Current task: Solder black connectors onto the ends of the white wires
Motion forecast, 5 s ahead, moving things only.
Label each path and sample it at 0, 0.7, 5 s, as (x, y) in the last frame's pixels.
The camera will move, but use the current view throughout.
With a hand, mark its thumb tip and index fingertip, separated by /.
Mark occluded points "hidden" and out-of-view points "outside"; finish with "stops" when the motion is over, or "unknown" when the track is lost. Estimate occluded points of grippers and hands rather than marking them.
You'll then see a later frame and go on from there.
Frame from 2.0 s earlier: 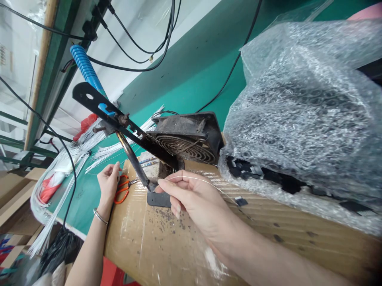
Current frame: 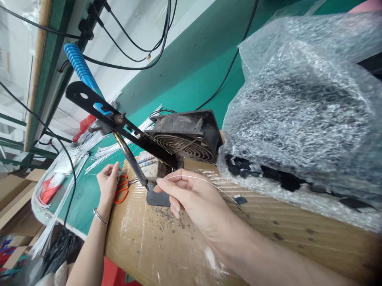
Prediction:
orange-handled pliers: (124, 188) (124, 188) (124, 204)
thin solder wire: (206, 180) (206, 181) (266, 270)
left hand: (118, 163)/(118, 163) (118, 163)/(118, 164) (138, 196)/(137, 195)
right hand: (156, 177)/(161, 183) (156, 177)/(162, 183) (212, 207)/(220, 222)

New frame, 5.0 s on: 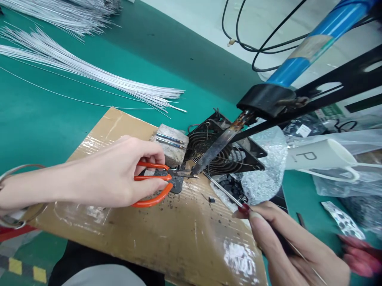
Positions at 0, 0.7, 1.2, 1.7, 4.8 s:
orange-handled pliers: (159, 180) (158, 179) (158, 179) (162, 188) (161, 206)
small screwdriver: (244, 208) (235, 191) (237, 193) (239, 194) (233, 189)
left hand: (165, 172)/(157, 169) (166, 180)/(159, 180) (166, 180)/(155, 182) (169, 184)/(152, 189) (170, 193)/(142, 199)
right hand: (245, 211)/(238, 219) (232, 188)/(254, 217) unknown

